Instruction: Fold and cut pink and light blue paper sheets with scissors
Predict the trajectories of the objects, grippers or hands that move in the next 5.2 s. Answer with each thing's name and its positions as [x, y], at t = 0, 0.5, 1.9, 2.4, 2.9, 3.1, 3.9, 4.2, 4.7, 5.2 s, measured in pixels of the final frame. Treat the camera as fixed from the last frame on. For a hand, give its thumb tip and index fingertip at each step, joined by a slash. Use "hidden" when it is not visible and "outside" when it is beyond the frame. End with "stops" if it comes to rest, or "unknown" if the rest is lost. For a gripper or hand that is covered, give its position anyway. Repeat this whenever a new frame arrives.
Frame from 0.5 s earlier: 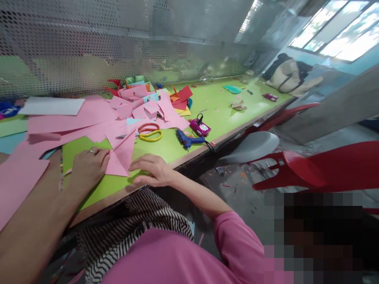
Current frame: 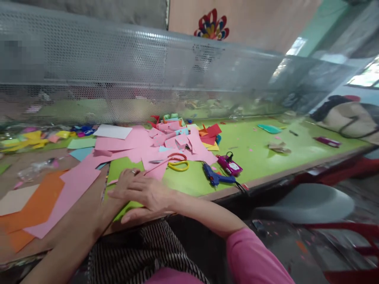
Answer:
pink triangular paper with rolled edge: [152, 174] hidden [148, 183] [148, 182] [148, 181] [148, 183] [149, 182] [148, 182] stops
right hand: [120, 221]/[109, 194] [129, 205]/[119, 185] [150, 171]/[151, 170] stops

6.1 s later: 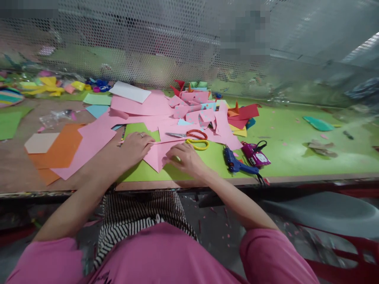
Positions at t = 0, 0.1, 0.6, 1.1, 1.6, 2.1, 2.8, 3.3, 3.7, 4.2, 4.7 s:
left hand: [151, 144]/[153, 146] [153, 154]/[155, 155] [159, 169]/[157, 159] [163, 168]/[161, 157] [164, 166]/[160, 156] stops
right hand: [167, 157]/[166, 156] [167, 163]/[165, 161] [164, 154]/[162, 150] [163, 155]/[161, 149] [164, 154]/[161, 149] [162, 157]/[161, 150] stops

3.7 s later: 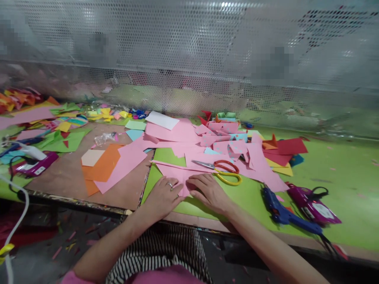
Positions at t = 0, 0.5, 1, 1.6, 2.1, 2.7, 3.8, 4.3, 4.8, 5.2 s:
left hand: [184, 196]/[183, 186] [184, 196]/[183, 186] [185, 196]/[183, 186] [184, 196]/[183, 186] [184, 195]/[183, 186] [185, 197]/[183, 185] [185, 199]/[183, 185] [181, 198]/[179, 187] [183, 201]/[179, 191] [181, 202]/[178, 193]
right hand: [189, 191]/[186, 183] [189, 190]/[186, 182] [190, 190]/[186, 182] [190, 190]/[187, 182] [191, 189]/[187, 182] [190, 189]/[186, 182] [190, 190]/[186, 182] [184, 199]/[185, 184] [194, 186]/[191, 182] [220, 173]/[214, 166]

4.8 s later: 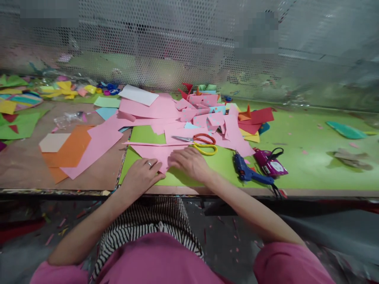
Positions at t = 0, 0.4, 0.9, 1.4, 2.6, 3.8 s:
right hand: [175, 159]/[172, 156] [200, 144]/[195, 139] [193, 142]/[191, 134] [191, 144]/[190, 135] [166, 144]/[170, 122] [210, 135]/[204, 135]

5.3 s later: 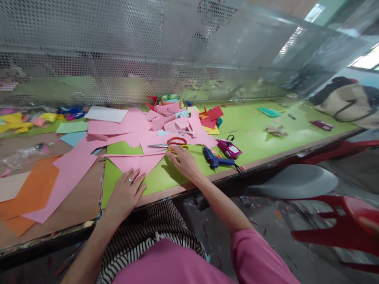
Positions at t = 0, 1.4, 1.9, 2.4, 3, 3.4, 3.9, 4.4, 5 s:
left hand: [144, 184]/[145, 174] [144, 183]/[145, 174] [143, 183]/[143, 173] [141, 184]/[142, 173] [142, 185]/[144, 176] [144, 185]/[145, 175] [137, 180]/[136, 172] [135, 182]/[135, 174] [135, 182]/[137, 179]
right hand: [167, 154]/[166, 149] [182, 133]/[182, 135] [172, 133]/[171, 133] [175, 135]/[172, 134] [180, 153]/[174, 149] [186, 138]/[181, 137] [150, 167]/[147, 163] [149, 167]/[148, 167] [148, 174]/[146, 175]

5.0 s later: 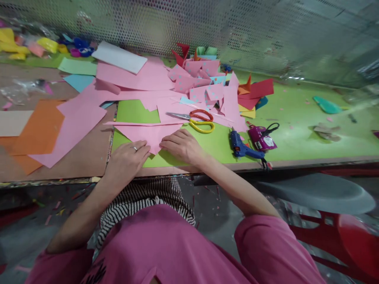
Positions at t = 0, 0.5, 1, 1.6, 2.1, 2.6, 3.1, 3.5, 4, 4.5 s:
pink triangular paper with rolled edge: [150, 134] [150, 134] [152, 134] [154, 140] [156, 143] [155, 143] [155, 143] [154, 143] [154, 143] [151, 148]
scissors with red and yellow handles: [194, 120] [194, 120] [193, 119] [198, 185] [193, 196] [188, 193] [188, 193] [190, 193] [189, 192] [188, 189]
left hand: [149, 152]/[150, 148] [148, 151]/[150, 149] [147, 152]/[151, 149] [148, 160]/[154, 157] [154, 163]/[159, 157] [154, 163]/[160, 157] [154, 164]/[160, 158] [160, 170]/[162, 161] [160, 170]/[162, 162] [163, 174]/[163, 168]
right hand: [164, 146]/[160, 146] [164, 146]/[161, 145] [203, 124]/[198, 120] [199, 197]/[195, 193] [200, 206]/[190, 209] [192, 204]/[187, 205] [189, 205]/[187, 206] [185, 206]/[191, 206] [185, 201]/[193, 207] [181, 197]/[192, 201]

